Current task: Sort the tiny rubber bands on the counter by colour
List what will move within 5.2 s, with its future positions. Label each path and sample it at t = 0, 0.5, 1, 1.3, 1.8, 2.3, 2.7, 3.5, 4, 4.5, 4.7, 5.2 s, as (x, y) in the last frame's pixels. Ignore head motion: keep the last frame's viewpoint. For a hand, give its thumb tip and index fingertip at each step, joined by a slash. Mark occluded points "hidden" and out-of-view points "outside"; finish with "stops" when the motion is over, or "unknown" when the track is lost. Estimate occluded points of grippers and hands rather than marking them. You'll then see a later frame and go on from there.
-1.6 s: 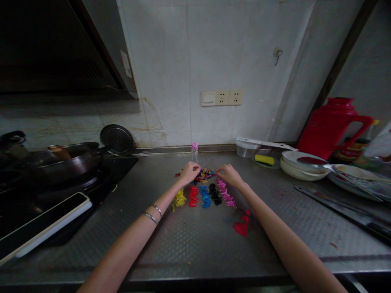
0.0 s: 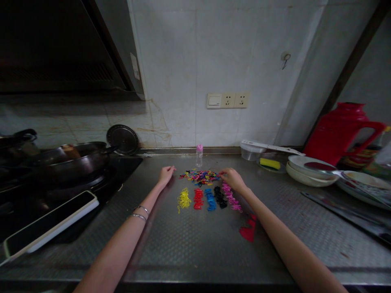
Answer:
red rubber band: (219, 174) (200, 185) hidden hidden hidden hidden hidden hidden hidden hidden hidden hidden
black rubber band: hidden hidden hidden (201, 183) (200, 181) (214, 184) (219, 189) hidden hidden hidden hidden hidden
pink rubber band: hidden hidden hidden hidden hidden hidden hidden hidden hidden (213, 179) (218, 177) (227, 180)
left hand: (174, 166)/(176, 170) (174, 167)/(176, 171) (194, 179)/(195, 179) (199, 186)/(202, 185) (200, 183)/(202, 185) (214, 185)/(216, 186) (216, 190)/(220, 191) (184, 171)/(184, 172) (181, 172)/(181, 173) (181, 173)/(182, 174) stops
right hand: (221, 175)/(219, 175) (202, 187)/(199, 187) (211, 179)/(209, 179) (214, 179)/(211, 180) (216, 178)/(213, 178) (221, 176)/(218, 175) (222, 176)/(219, 175) (218, 177)/(214, 177) (212, 183)/(211, 184) (213, 182)/(212, 182) (219, 178)/(218, 178) (230, 181)/(227, 180)

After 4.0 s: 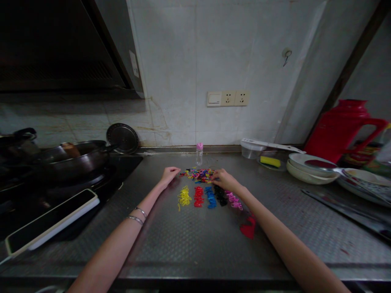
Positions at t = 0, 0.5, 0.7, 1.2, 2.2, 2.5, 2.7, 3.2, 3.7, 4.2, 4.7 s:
pink rubber band: hidden (213, 177) (218, 175) (227, 178) hidden hidden hidden hidden hidden hidden hidden
yellow rubber band: hidden hidden hidden hidden (210, 179) (207, 177) (196, 176) (184, 186) hidden hidden hidden
left hand: (181, 170)/(181, 171) (181, 171)/(182, 172) (181, 171)/(182, 172) (183, 172)/(184, 173) (208, 182)/(208, 183) (205, 179)/(206, 180) (195, 178)/(196, 179) (184, 186)/(185, 187) (181, 184)/(182, 186) stops
right hand: (213, 181)/(211, 182) (213, 180)/(212, 180) (220, 176)/(218, 176) (231, 179)/(227, 178) (231, 182)/(228, 181) (229, 180)/(224, 180) (222, 178)/(218, 177) (212, 181)/(211, 180) stops

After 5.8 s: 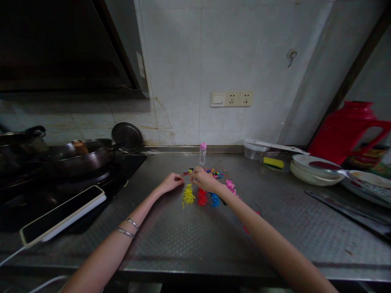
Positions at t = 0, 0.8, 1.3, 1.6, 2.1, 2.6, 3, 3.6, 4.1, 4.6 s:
yellow rubber band: hidden hidden hidden (190, 171) (193, 171) (189, 177) (187, 178) (186, 183) hidden hidden
pink rubber band: hidden hidden hidden hidden hidden hidden hidden (191, 176) (204, 174) (213, 177)
left hand: (183, 182)/(185, 183) (192, 176)/(192, 176) (192, 174)/(192, 175) (190, 171)/(190, 172) (193, 170)/(194, 171) (187, 178)/(189, 179) (185, 179)/(189, 179) (184, 183)/(187, 184) (178, 176)/(179, 179) (177, 176)/(178, 179)
right hand: (193, 181)/(192, 182) (220, 176)/(217, 177) (222, 176)/(219, 177) (223, 176)/(221, 177) (219, 177)/(218, 176) (202, 185)/(198, 176) (189, 184)/(185, 177) (196, 180)/(190, 178) (205, 176)/(202, 174) (216, 179)/(210, 178)

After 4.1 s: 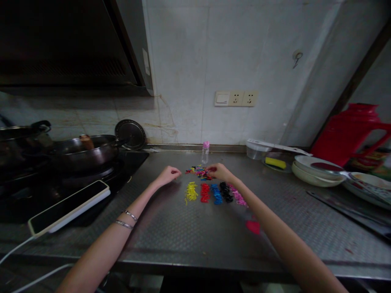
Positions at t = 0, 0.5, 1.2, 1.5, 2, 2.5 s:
pink rubber band: (206, 172) (215, 175) (224, 178) hidden hidden hidden
left hand: (181, 174)/(181, 176) (180, 173)/(180, 176) (183, 175)/(183, 177) (193, 176)/(195, 177) (201, 179)/(203, 179) (201, 178)/(201, 180)
right hand: (208, 174)/(204, 172) (218, 177)/(213, 176) (227, 180)/(221, 180) (229, 175)/(224, 174) stops

